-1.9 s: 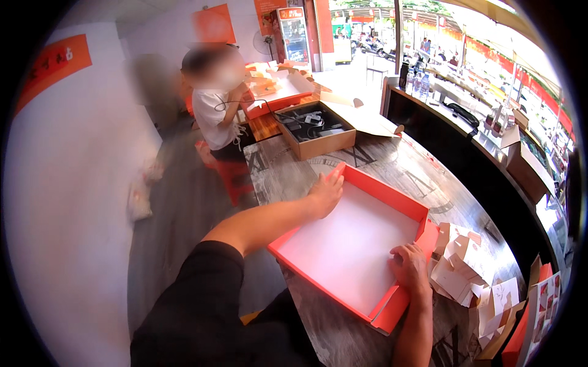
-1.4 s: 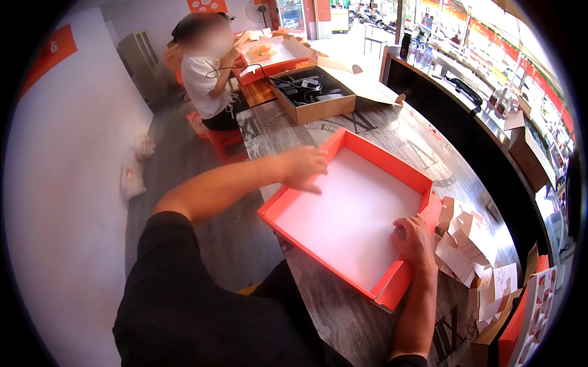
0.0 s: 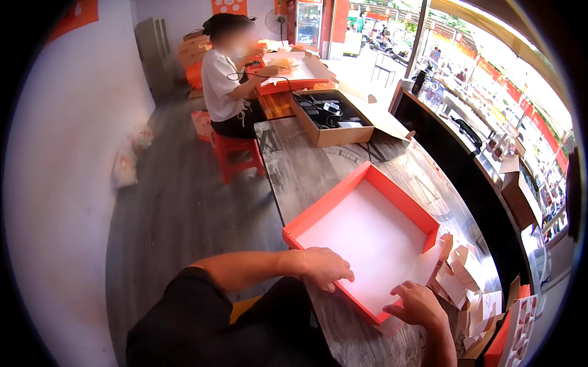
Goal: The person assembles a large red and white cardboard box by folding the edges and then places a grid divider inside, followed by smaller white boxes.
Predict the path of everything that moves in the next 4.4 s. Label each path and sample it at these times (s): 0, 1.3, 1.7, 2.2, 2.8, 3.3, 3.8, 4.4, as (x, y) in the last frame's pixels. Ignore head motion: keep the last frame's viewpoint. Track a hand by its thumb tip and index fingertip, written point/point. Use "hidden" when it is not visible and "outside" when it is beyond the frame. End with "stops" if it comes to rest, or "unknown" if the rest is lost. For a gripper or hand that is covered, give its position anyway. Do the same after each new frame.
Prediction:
large red and white cardboard box: (366, 240) (368, 243) (366, 240) (360, 238) (369, 235) (367, 245) (365, 247) (361, 255)
left hand: (329, 285)/(349, 278) (329, 299)/(342, 287) (326, 299)/(334, 290) (332, 312)/(335, 288) (337, 315)/(341, 285) (294, 274)/(310, 255) (311, 279)/(307, 263) (305, 279)/(307, 274)
right hand: (382, 310)/(394, 296) (412, 307)/(409, 296) (423, 303)/(420, 296) (421, 298)/(420, 290) (344, 304)/(358, 288) (344, 309)/(358, 290) (333, 293)/(352, 303) (304, 300)/(317, 304)

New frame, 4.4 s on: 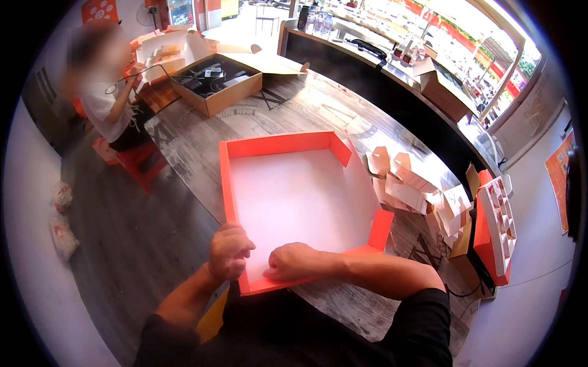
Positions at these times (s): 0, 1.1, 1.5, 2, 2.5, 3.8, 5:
large red and white cardboard box: (297, 206) (318, 200) (306, 198) (312, 198) (311, 196) (296, 166) (312, 185)
left hand: (250, 257)/(251, 250) (265, 293)/(269, 263) (261, 293)/(280, 265) (275, 297)/(288, 253) (253, 279)/(257, 259) (239, 295)/(235, 265) (314, 310)/(328, 288)
right hand: (267, 274)/(281, 271) (303, 282)/(303, 264) (317, 281)/(317, 272) (318, 280)/(324, 270) (328, 281)/(333, 276) (332, 241)/(338, 246) (469, 343)/(457, 353)

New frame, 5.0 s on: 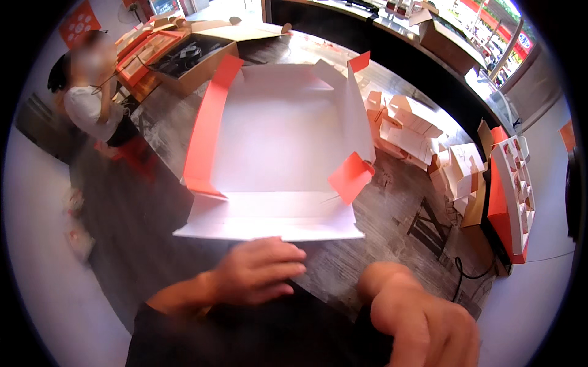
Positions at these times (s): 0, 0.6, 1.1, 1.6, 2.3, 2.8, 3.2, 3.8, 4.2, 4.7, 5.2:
large red and white cardboard box: (278, 145) (280, 139) (283, 131) (287, 134) (286, 134) (285, 136) (282, 136) (287, 132) stops
left hand: (289, 288)/(301, 265) (220, 146)/(215, 106) (208, 124)/(205, 104) (186, 145)/(194, 136) (182, 149)/(191, 135) (180, 151)/(190, 139) stops

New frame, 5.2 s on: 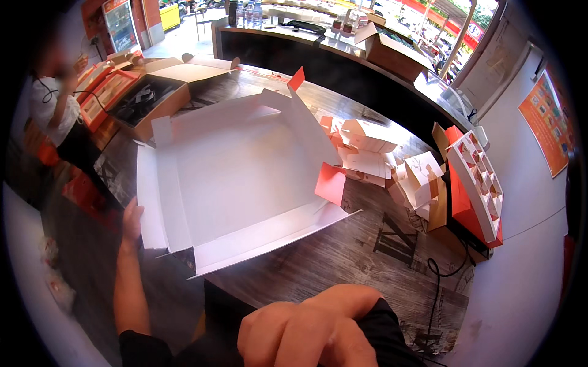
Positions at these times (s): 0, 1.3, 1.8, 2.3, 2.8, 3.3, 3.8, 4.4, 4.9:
large red and white cardboard box: (243, 172) (228, 186) (234, 177) (235, 180) (233, 174) (231, 182) (227, 184) (231, 194) (230, 189)
left hand: (142, 207)/(150, 194) (152, 229)/(147, 212) (151, 251)/(159, 248) (143, 243)/(145, 224) (152, 245)/(150, 231) (155, 249)/(154, 235) (144, 251)/(142, 231) (133, 260)/(132, 241) (136, 258)/(135, 239)
right hand: outside (209, 289)/(195, 272) (207, 299)/(193, 276) (209, 315)/(193, 287) (303, 191)/(328, 137) (344, 192)/(356, 160) (353, 189)/(349, 179) (359, 201)/(360, 195) (340, 178)/(356, 149)

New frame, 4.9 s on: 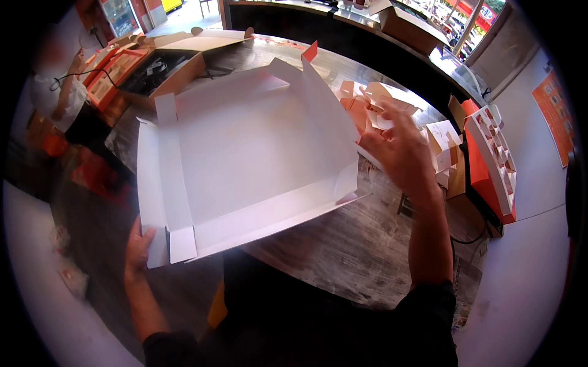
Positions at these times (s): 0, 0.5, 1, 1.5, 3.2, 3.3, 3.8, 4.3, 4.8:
large red and white cardboard box: (250, 153) (244, 152) (244, 154) (240, 159) (239, 162) (241, 162) (244, 163) (244, 168) (240, 171)
left hand: (152, 230)/(150, 210) (151, 225)/(149, 202) (149, 229)/(145, 206) (138, 235)/(134, 213) (171, 141)/(168, 117) (174, 137)/(170, 114) (182, 121)/(180, 104) (186, 118)/(184, 104) (187, 120)/(183, 106)
right hand: (369, 137)/(384, 110) (366, 143)/(365, 123) (371, 158)/(370, 134) (364, 164)/(361, 145) (297, 112)/(303, 89) (295, 107)/(301, 85) (279, 100)/(287, 79) (280, 107)/(280, 89) (267, 105)/(271, 86)

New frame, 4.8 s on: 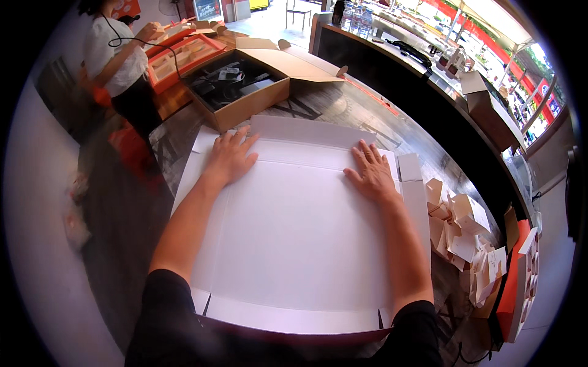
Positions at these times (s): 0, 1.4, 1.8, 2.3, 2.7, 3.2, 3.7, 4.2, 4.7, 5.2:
large red and white cardboard box: (296, 232) (305, 235) (309, 235) (308, 235) (306, 232) (306, 234) (306, 227) (307, 232) (305, 237) (306, 239)
left hand: (255, 154)/(255, 134) (262, 161)/(256, 134) (262, 162)/(254, 135) (265, 160)/(253, 136) (266, 159)/(253, 136) (266, 157)/(253, 137) (266, 154)/(256, 134) (277, 213)/(276, 181) (272, 295)/(274, 240) (271, 291)/(268, 244)
right hand: (347, 170)/(355, 149) (343, 173)/(364, 144) (357, 170)/(382, 154) (360, 171)/(374, 151) (358, 173)/(371, 154) (358, 178)/(374, 157) (357, 177)/(374, 155) (343, 273)/(357, 229) (342, 341)/(356, 279) (348, 350)/(353, 292)

